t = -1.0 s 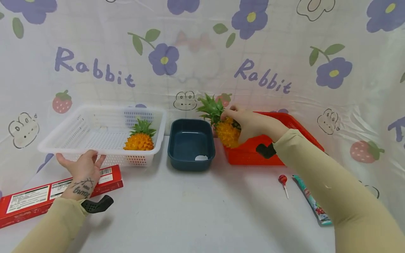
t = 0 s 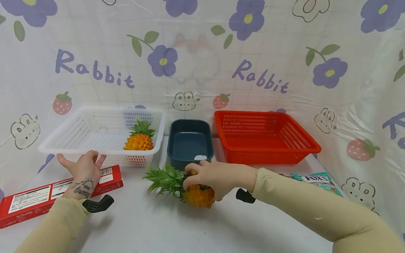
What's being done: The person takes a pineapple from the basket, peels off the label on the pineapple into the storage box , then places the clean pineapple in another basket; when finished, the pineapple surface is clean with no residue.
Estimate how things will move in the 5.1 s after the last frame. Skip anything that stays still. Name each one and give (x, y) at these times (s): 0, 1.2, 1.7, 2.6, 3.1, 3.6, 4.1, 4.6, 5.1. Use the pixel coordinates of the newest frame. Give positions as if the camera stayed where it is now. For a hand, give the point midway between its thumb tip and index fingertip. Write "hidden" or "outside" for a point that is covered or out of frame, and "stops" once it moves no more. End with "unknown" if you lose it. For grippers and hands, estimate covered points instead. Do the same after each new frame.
pineapple with green crown: (194, 193) (193, 197) (193, 193) (193, 184) (193, 179) stops
round black and gold sticker label: (204, 187) (202, 192) (202, 185) (202, 176) (201, 170) stops
left hand: (92, 144) (175, 175) (175, 182) (175, 177) (175, 172) stops
right hand: (203, 191) (201, 195) (207, 176) (208, 177) (208, 171) (205, 159) stops

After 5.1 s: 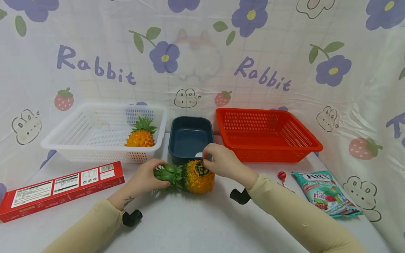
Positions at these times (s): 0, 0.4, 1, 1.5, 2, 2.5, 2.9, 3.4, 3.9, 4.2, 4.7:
round black and gold sticker label: (201, 169) (200, 170) (195, 157) (187, 133) (189, 139) (192, 148) hidden hidden hidden hidden hidden
right hand: (207, 158) (207, 163) (204, 152) (197, 134) (196, 139) (198, 140) (196, 138) (213, 121) (252, 120) (272, 129) (283, 144)

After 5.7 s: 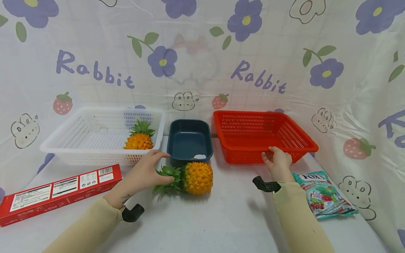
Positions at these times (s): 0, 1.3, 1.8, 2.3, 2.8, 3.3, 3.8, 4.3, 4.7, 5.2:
pineapple with green crown: (192, 179) (193, 179) (191, 182) (185, 192) (170, 201) (167, 199) (167, 197) (163, 199) (156, 200) (147, 194)
left hand: (180, 165) (210, 174) (206, 178) (196, 190) (178, 197) (185, 190) (187, 184) (182, 190) (175, 193) (165, 187)

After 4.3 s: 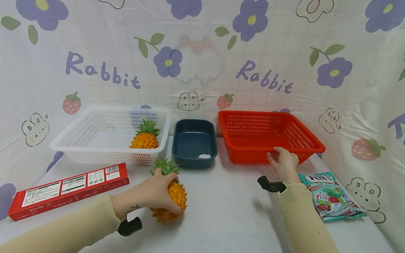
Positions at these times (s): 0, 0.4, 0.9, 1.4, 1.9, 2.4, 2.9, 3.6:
pineapple with green crown: (168, 197) (162, 199) (153, 192) (146, 170) (132, 135) (110, 118) (110, 124) (114, 133)
left hand: (187, 189) (180, 192) (171, 185) (161, 163) (145, 130) (130, 117) (129, 124) (132, 133)

